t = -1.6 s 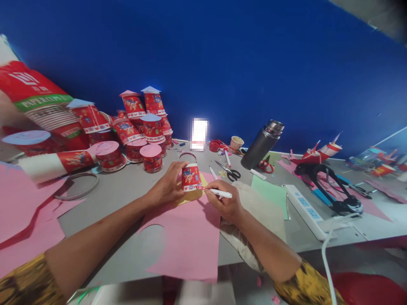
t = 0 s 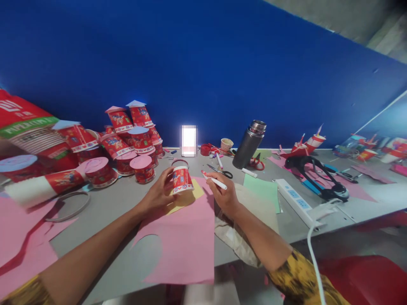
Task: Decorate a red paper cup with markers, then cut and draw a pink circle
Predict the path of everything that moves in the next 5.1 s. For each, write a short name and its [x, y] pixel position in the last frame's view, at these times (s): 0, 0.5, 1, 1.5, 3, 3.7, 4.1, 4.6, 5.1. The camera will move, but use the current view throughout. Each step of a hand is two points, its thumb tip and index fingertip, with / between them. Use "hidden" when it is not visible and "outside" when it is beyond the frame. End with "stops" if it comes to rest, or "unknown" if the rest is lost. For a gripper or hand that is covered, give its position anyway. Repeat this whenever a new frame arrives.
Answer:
red printed paper cup: [182, 180] [178, 179] [179, 179] [174, 176] [178, 170] [186, 174] [180, 175] stops
white marker with red tip: [215, 180] [209, 187] [216, 180] [219, 182] [213, 171] [205, 180] [213, 177] [210, 186] [209, 187]
left hand: [182, 194]/[177, 168] [179, 192]/[170, 171] [183, 191]/[172, 172] [176, 184]/[165, 168] [184, 181]/[170, 163] [186, 187]/[180, 164] [182, 186]/[176, 163] [183, 189]/[178, 165] [181, 190]/[178, 164]
right hand: [209, 180]/[205, 177] [203, 186]/[198, 182] [212, 180]/[208, 174] [215, 180]/[211, 178] [204, 176]/[202, 172] [198, 179]/[195, 178] [203, 179]/[197, 170] [197, 186]/[196, 185] [196, 186]/[195, 187]

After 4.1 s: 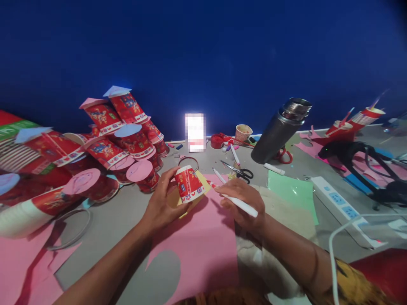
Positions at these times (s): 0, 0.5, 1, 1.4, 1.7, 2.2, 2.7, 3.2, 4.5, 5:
white marker with red tip: [236, 201] [231, 212] [229, 211] [228, 213] [228, 213] [229, 210] [230, 212] [230, 209] [234, 211] [243, 201]
left hand: [193, 200]/[182, 169] [194, 202]/[185, 172] [192, 203]/[184, 173] [192, 203]/[184, 173] [192, 204]/[185, 173] [193, 204]/[185, 174] [193, 204]/[185, 174] [193, 204]/[186, 174] [194, 205]/[187, 175] [191, 204]/[180, 172]
right hand: [221, 200]/[212, 191] [213, 210]/[211, 210] [212, 209]/[210, 210] [210, 210]/[209, 211] [211, 210]/[210, 211] [212, 209]/[211, 210] [212, 210]/[211, 211] [212, 207]/[211, 209] [214, 208]/[213, 210] [223, 197]/[222, 201]

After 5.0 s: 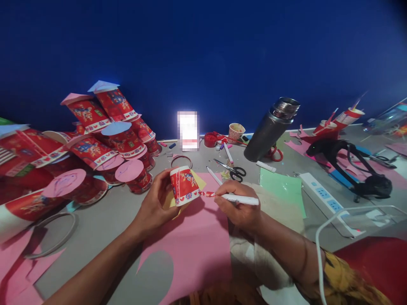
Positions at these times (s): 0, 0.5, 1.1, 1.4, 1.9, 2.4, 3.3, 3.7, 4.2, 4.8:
red printed paper cup: [184, 186] [186, 187] [185, 186] [186, 187] [186, 187] [183, 188] [183, 194] stops
white marker with red tip: [235, 198] [234, 199] [233, 200] [232, 199] [233, 198] [237, 189] [216, 217] [213, 218] stops
left hand: [185, 203]/[173, 171] [185, 206]/[175, 173] [185, 207]/[174, 172] [185, 206]/[174, 172] [186, 206]/[175, 173] [185, 204]/[175, 172] [187, 204]/[181, 174] stops
right hand: [216, 195]/[215, 199] [215, 196]/[214, 200] [214, 199]/[214, 202] [214, 199]/[213, 202] [215, 196]/[215, 199] [221, 187]/[219, 190] [199, 218]/[195, 218] [196, 220]/[193, 220] stops

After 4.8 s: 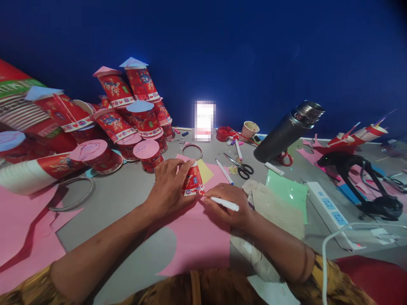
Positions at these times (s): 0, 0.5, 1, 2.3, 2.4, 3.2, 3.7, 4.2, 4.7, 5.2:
white marker with red tip: [220, 202] [219, 206] [238, 194] [230, 190] [238, 196] [231, 203] stops
right hand: [204, 201]/[202, 201] [202, 204]/[200, 202] [221, 188]/[215, 186] [218, 189]/[212, 182] [219, 195]/[213, 184] [211, 199]/[210, 199] [210, 199]/[210, 199] stops

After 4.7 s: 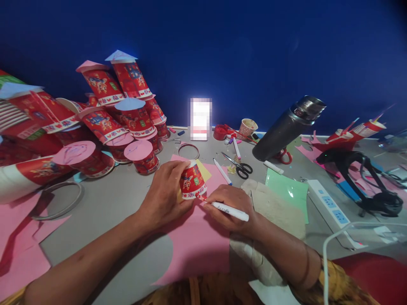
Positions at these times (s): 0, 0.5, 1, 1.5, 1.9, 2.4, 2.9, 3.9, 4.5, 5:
red printed paper cup: [193, 181] [193, 181] [192, 175] [194, 176] [195, 177] [195, 178] [196, 179] [185, 165] [195, 173] [193, 174]
white marker with red tip: [226, 208] [227, 207] [238, 191] [234, 194] [233, 195] [232, 195] [232, 197] [232, 175] [224, 186] [223, 185]
left hand: [192, 193]/[191, 164] [192, 193]/[192, 164] [189, 187]/[186, 158] [187, 190]/[187, 160] [187, 190]/[187, 161] [188, 191]/[188, 162] [188, 192]/[189, 163] [188, 181]/[175, 156] [202, 192]/[184, 161] [192, 188]/[184, 158]
right hand: [205, 207]/[205, 206] [206, 204]/[206, 206] [220, 187]/[219, 190] [215, 192]/[213, 194] [215, 193]/[213, 195] [213, 194]/[211, 196] [213, 194]/[210, 197] [225, 173]/[219, 168] [211, 183]/[213, 186] [213, 184]/[211, 184]

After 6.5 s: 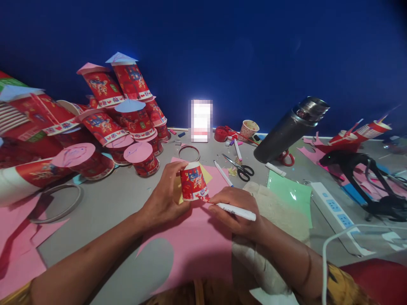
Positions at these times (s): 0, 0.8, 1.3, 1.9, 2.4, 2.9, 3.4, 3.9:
left hand: [192, 196]/[190, 165] [191, 195]/[193, 167] [192, 197]/[193, 167] [198, 198]/[192, 168] [197, 197]/[195, 169] [196, 197]/[196, 169] stops

